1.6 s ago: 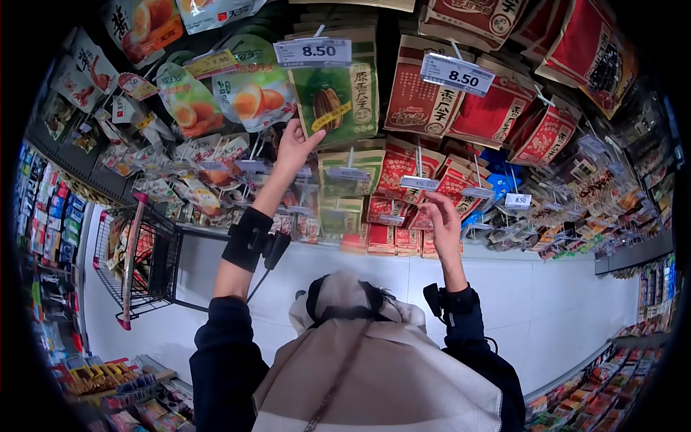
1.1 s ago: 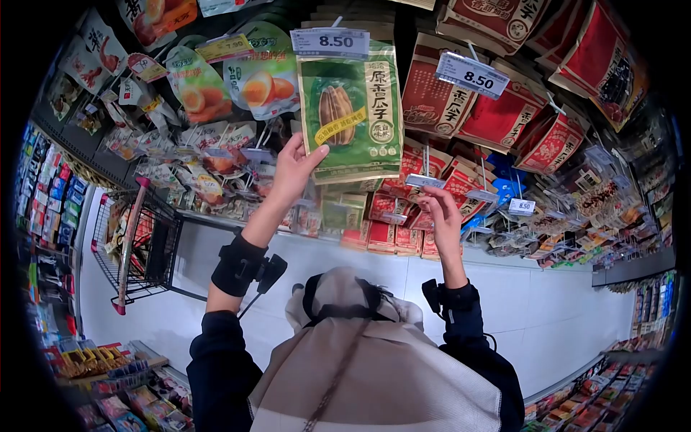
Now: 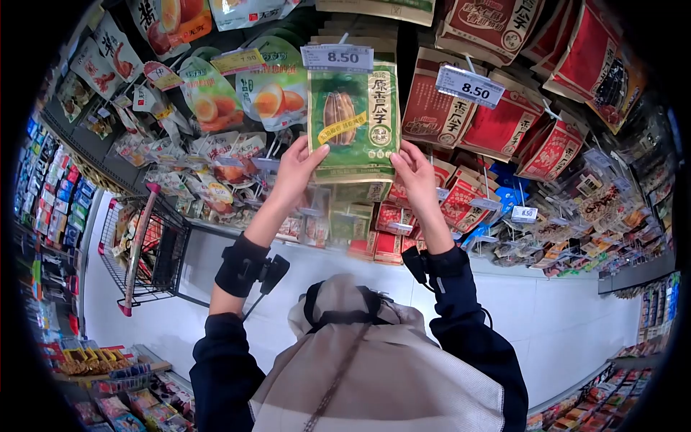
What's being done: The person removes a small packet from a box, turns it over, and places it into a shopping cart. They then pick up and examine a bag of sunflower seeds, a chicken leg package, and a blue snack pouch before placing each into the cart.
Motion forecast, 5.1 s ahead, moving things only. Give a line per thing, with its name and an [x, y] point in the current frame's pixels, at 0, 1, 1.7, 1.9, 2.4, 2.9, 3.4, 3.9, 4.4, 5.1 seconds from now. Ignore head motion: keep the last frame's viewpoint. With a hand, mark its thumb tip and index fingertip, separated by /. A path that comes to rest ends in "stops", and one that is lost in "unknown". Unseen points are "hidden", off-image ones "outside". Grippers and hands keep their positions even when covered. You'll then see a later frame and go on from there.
green sunflower seed bag: [353, 117] [349, 102] stops
left hand: [325, 148]/[325, 140] [316, 146]/[300, 130] [293, 246]/[280, 227] [280, 275]/[268, 259] [265, 367]/[252, 351] [290, 387]/[279, 373] [341, 372]/[333, 355] [470, 332]/[467, 315] [521, 302]/[518, 288] [503, 302]/[501, 293]
right hand: [393, 156]/[394, 141] [424, 177]/[418, 166] [377, 213]/[368, 205] [356, 235]/[346, 225] [360, 322]/[346, 307] [374, 363]/[363, 349] [434, 359]/[430, 346] [523, 316]/[521, 305] [519, 268]/[515, 265] [514, 207]/[515, 208]

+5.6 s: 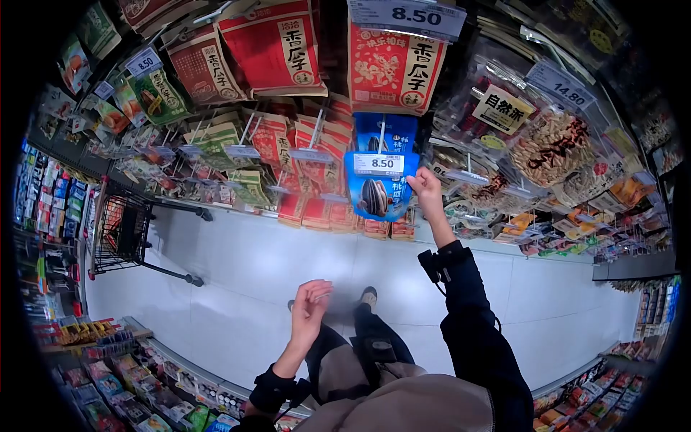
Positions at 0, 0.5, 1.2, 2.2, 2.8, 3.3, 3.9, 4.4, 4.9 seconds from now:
blue sunflower seed pouch: [381, 185] [361, 260] [339, 322] [336, 327] [319, 328] [330, 322] [379, 297] [374, 324] [394, 312]
left hand: [325, 298]/[323, 282] [317, 309]/[308, 290] [326, 357]/[325, 329] [322, 354]/[318, 334] [324, 346]/[320, 319] [331, 342]/[327, 309] [346, 362]/[330, 367] [344, 337]/[357, 350] [327, 378]/[305, 330]
right hand: [408, 179]/[412, 182] [386, 245]/[396, 248] [397, 292]/[398, 290] [369, 348]/[371, 313] [370, 351]/[368, 311] [375, 342]/[373, 307] [405, 324]/[409, 281] [392, 338]/[403, 292] [429, 329]/[411, 296]

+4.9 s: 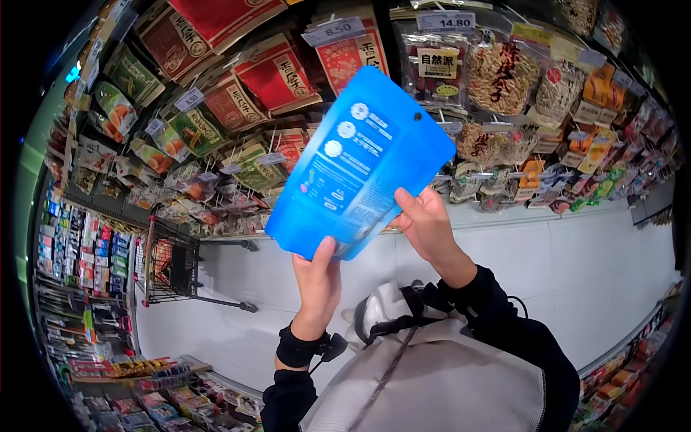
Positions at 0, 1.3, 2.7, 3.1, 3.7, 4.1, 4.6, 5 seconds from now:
blue sunflower seed pouch: [358, 167] [342, 195] [337, 207] [337, 207] [352, 199] [357, 201] [336, 205] [320, 223]
left hand: [331, 239]/[315, 214] [346, 269]/[331, 239] [342, 279]/[327, 247] [342, 280]/[327, 248] [338, 275]/[330, 249] [341, 274]/[336, 252] [334, 274]/[329, 256] [322, 279]/[318, 263]
right hand: [399, 190]/[385, 178] [389, 198]/[383, 159] [393, 204]/[383, 169] [395, 204]/[387, 169] [388, 198]/[378, 199] [391, 194]/[379, 193] [359, 223]/[356, 219] [337, 232]/[336, 227]

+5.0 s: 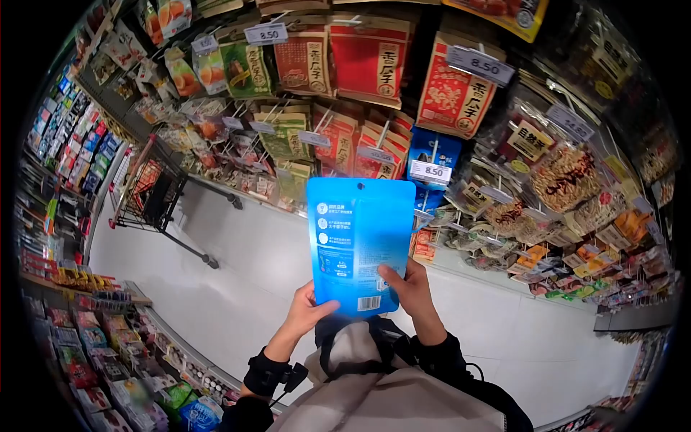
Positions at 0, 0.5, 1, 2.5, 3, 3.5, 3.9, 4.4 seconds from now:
blue sunflower seed pouch: [360, 246] [269, 227] [169, 233] [96, 263] [86, 294] [86, 299] [79, 257] [82, 214]
shopping cart with pink trim: [149, 189] [149, 189] [149, 189] [149, 189] [94, 199] [107, 197] [106, 191] [107, 185]
left hand: [337, 301]/[337, 282] [265, 284]/[262, 267] [178, 282]/[174, 264] [105, 265]/[105, 267] [93, 297]/[93, 298] [89, 303]/[91, 304] [81, 265]/[83, 264] [82, 223]/[84, 223]
right hand: [381, 268]/[377, 259] [282, 259]/[282, 245] [180, 262]/[180, 250] [126, 203]/[128, 206] [109, 201]/[108, 193] [120, 197]/[123, 195] stops

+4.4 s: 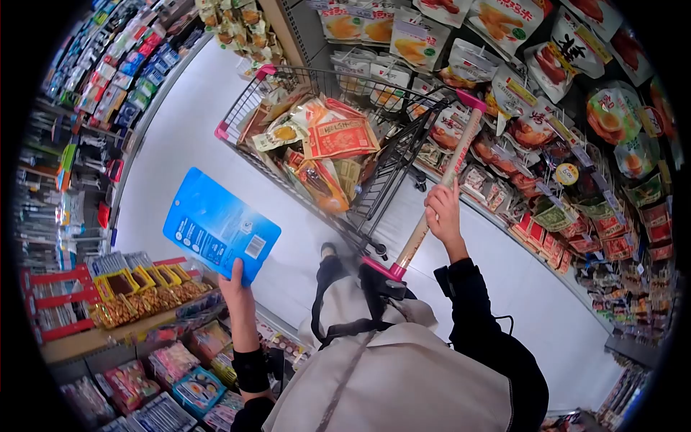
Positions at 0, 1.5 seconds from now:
blue sunflower seed pouch: [221, 227] [394, 180]
shopping cart with pink trim: [329, 154] [360, 186]
left hand: [236, 260]/[234, 250] [385, 192]/[388, 193]
right hand: [427, 209]/[430, 205] [475, 278]/[494, 256]

